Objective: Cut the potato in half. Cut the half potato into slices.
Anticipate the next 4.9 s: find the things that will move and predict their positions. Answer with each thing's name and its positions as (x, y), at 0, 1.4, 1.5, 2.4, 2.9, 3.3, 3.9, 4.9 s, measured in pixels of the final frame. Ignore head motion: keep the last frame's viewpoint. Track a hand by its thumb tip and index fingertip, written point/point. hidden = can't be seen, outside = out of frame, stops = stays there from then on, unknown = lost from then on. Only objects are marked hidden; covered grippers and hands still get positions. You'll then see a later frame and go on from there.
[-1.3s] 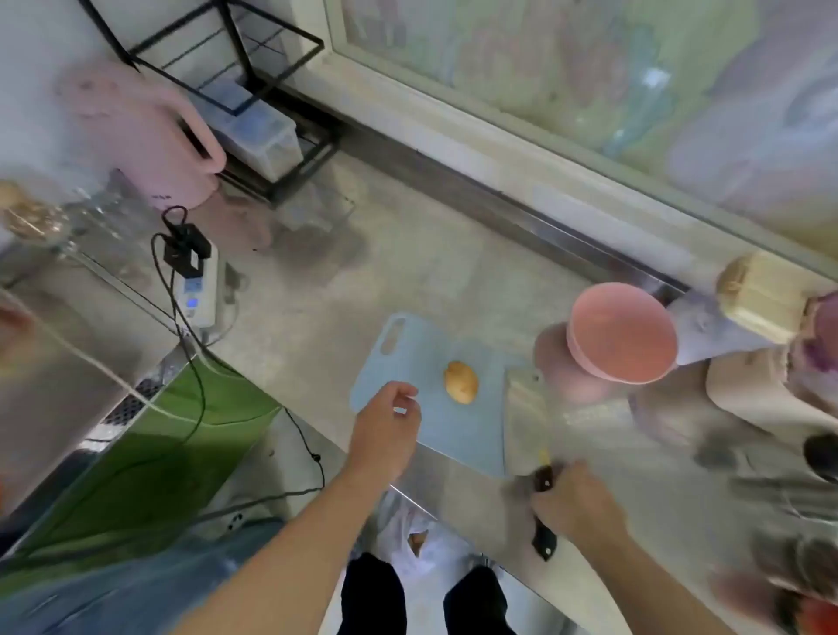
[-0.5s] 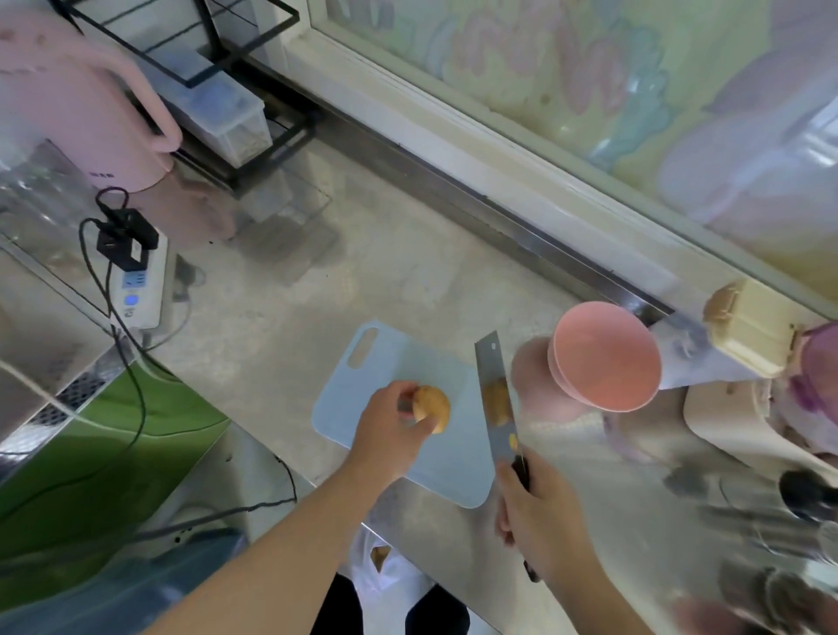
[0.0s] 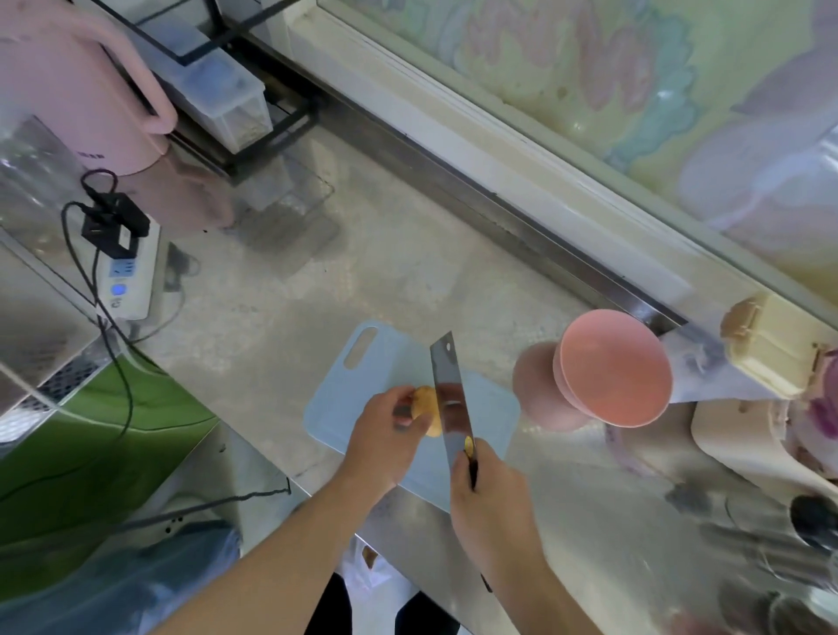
steel cleaver with black handle: (454, 412) (442, 403) (442, 400) (430, 387) (434, 399) (458, 390) (506, 384) (459, 394)
yellow-brown potato: (426, 411) (432, 411) (432, 410) (428, 404) (380, 402) (370, 402) (354, 403) (354, 403)
yellow-brown potato half: hidden hidden hidden hidden (471, 392) (471, 392) (455, 395) (436, 409)
left hand: (428, 411)/(423, 394) (427, 411)/(422, 404) (427, 410)/(422, 403) (439, 417)/(427, 399) (395, 407)/(375, 401) (389, 389)/(362, 363) (454, 403)/(448, 383) (442, 412)/(418, 400)
right hand: (466, 457)/(471, 485) (456, 466)/(452, 461) (457, 461)/(453, 458) (448, 441)/(442, 436) (451, 449)/(446, 440) (466, 441)/(461, 449) (508, 435)/(504, 452) (469, 443)/(464, 453)

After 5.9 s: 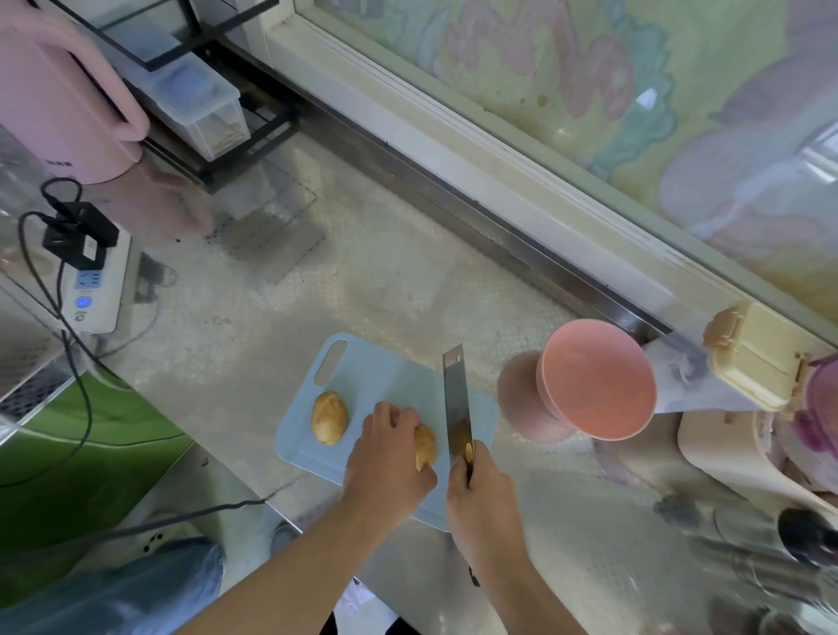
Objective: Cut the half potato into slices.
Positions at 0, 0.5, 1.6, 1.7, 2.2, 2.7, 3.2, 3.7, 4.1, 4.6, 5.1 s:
steel cleaver with black handle: (458, 410) (447, 413) (426, 406) (426, 409) (424, 411) (422, 422) (423, 426) (426, 419) (423, 415) (421, 405) (441, 405)
yellow-brown potato half: (424, 445) (407, 437) (410, 422) stops
left hand: (431, 465)/(419, 425) (415, 458)/(394, 422) (407, 413)/(401, 432) (408, 413)/(403, 432) (406, 418)/(403, 435) (409, 419)/(404, 437) (410, 421)/(403, 440) (412, 425)/(406, 442) (406, 426)/(403, 442) (411, 426)/(407, 438) (404, 428)/(400, 443)
right hand: (460, 457)/(463, 480) (452, 462)/(456, 485) (437, 461)/(427, 467) (443, 471)/(434, 472) (435, 472)/(429, 471) (431, 486)/(427, 476) (434, 490)/(429, 484) (437, 484)/(430, 475) (436, 483)/(428, 480) (422, 462)/(423, 455) (448, 462)/(443, 475)

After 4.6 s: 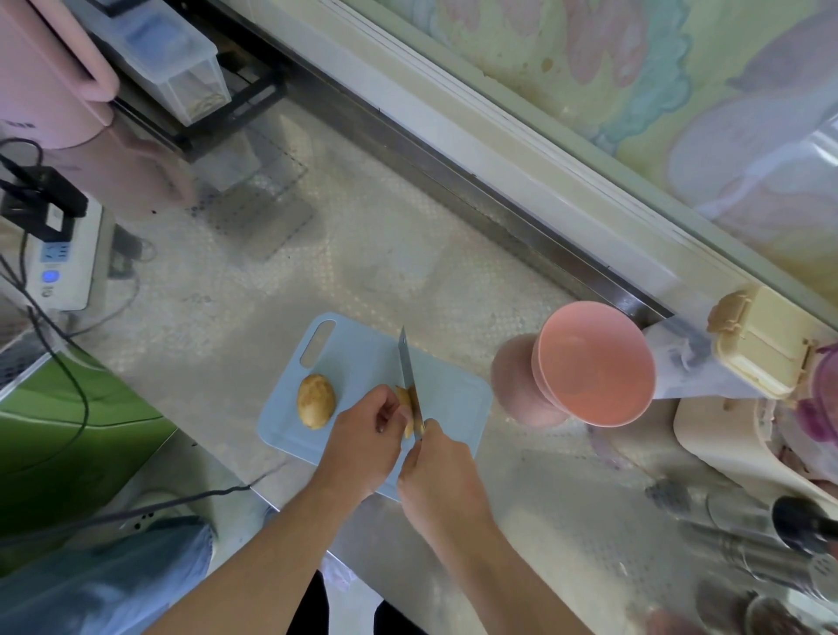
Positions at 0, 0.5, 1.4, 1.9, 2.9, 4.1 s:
steel cleaver with black handle: (411, 389) (432, 389) (414, 391) (409, 395) (409, 415) (414, 415)
right hand: (412, 447)/(413, 440) (438, 448)/(433, 461) (424, 449)/(418, 466) (419, 462)/(412, 461) (415, 483)/(411, 486) (428, 483)/(422, 488)

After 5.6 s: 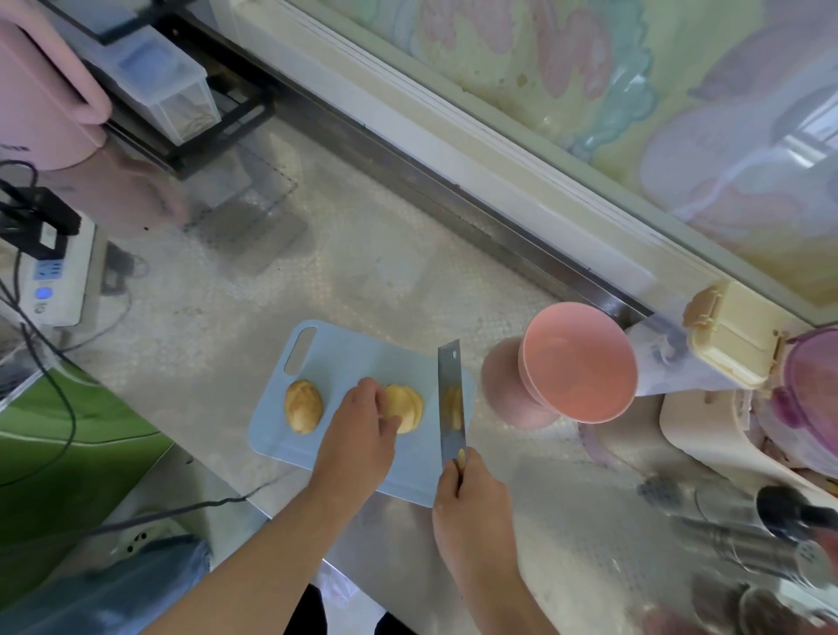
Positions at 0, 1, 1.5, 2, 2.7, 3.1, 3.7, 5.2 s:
steel cleaver with black handle: (452, 410) (413, 419) (394, 417) (398, 417) (401, 416) (400, 410) (402, 412) (391, 408)
yellow-brown potato half: (399, 408) (373, 434) (375, 428) (379, 425) (381, 422) stops
left hand: (395, 414)/(387, 406) (387, 465)/(368, 431) (379, 448)/(377, 411) (382, 437)/(381, 405) (377, 438)/(381, 391) (384, 433)/(383, 399) (378, 421)/(378, 396) (376, 419)/(373, 414)
right hand: (455, 469)/(452, 488) (429, 473)/(432, 496) (411, 472)/(411, 488) (414, 469)/(413, 489) (417, 469)/(418, 489) (417, 466)/(417, 484) (402, 463)/(397, 472) (397, 476)/(395, 476)

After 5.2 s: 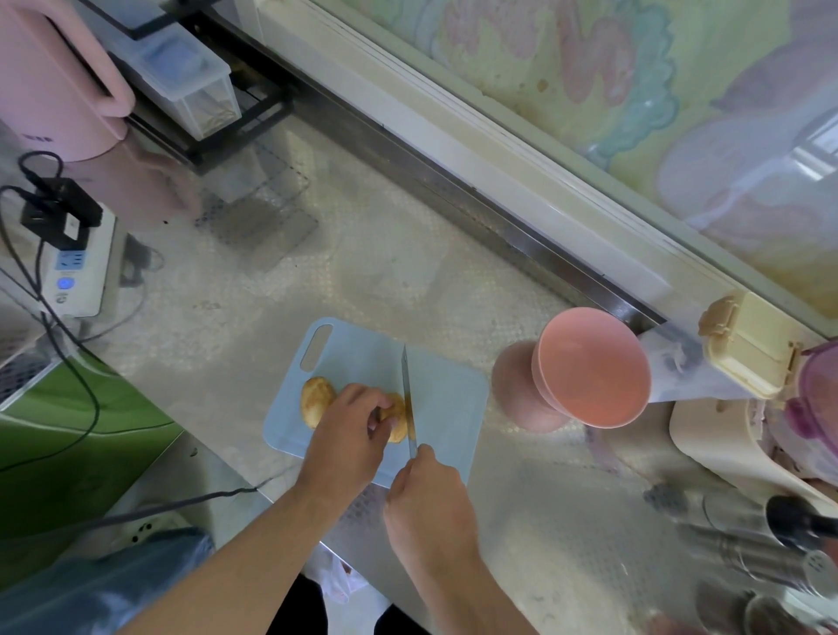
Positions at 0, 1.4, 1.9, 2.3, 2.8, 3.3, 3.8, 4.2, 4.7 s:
steel cleaver with black handle: (409, 407) hidden (407, 359) (413, 415) (421, 408) (406, 409) (400, 407) (399, 398) (400, 409)
left hand: (392, 418)/(389, 412) (409, 403)/(417, 405) (451, 416)/(424, 437) (426, 330)/(432, 342) (384, 406)/(372, 408) (387, 403)/(379, 406) (388, 405)/(379, 411) (388, 406)/(379, 413) (385, 408)/(381, 406)
right hand: (413, 474)/(412, 474) (416, 473)/(411, 483) (420, 490)/(414, 505) (416, 456)/(412, 471) (426, 465)/(420, 479) (412, 466)/(409, 477) (403, 472)/(402, 473) (401, 469)/(398, 465) (403, 477)/(403, 479)

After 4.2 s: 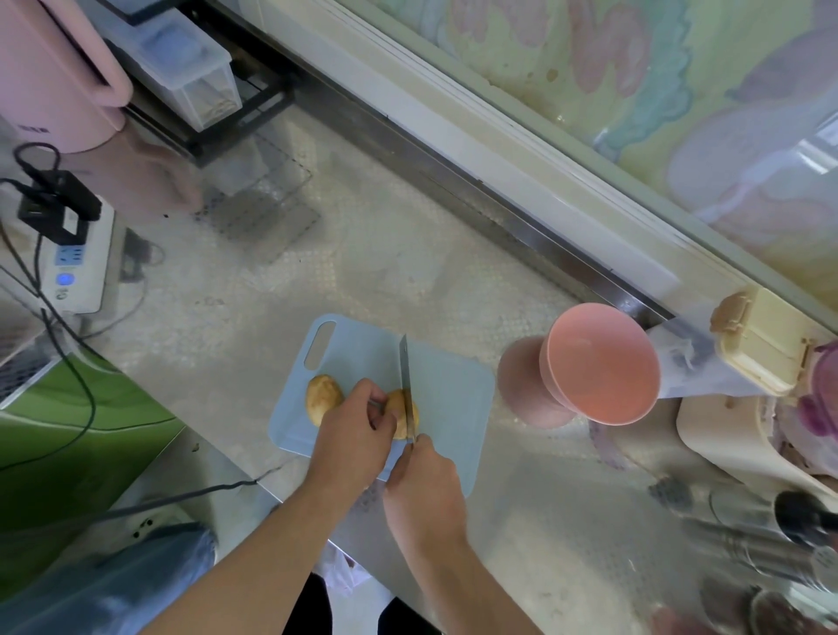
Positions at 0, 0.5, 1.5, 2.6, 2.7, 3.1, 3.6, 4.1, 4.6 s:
steel cleaver with black handle: (407, 395) (408, 407) (421, 389) (405, 404) (405, 403) (400, 403) (401, 400) (407, 407) (412, 440)
left hand: (395, 404)/(387, 411) (392, 406)/(389, 404) (402, 340)/(409, 337) (388, 410)/(388, 416) (387, 410)/(387, 418) (384, 416)/(387, 418) (383, 417)/(387, 419) (377, 379)/(388, 367) (427, 382)/(430, 388)
right hand: (410, 467)/(406, 463) (411, 475)/(411, 477) (421, 448)/(421, 475) (411, 461)/(407, 477) (409, 463)/(406, 476) (401, 473)/(400, 470) (403, 471)/(401, 467) (412, 475)/(407, 487) (416, 466)/(412, 478)

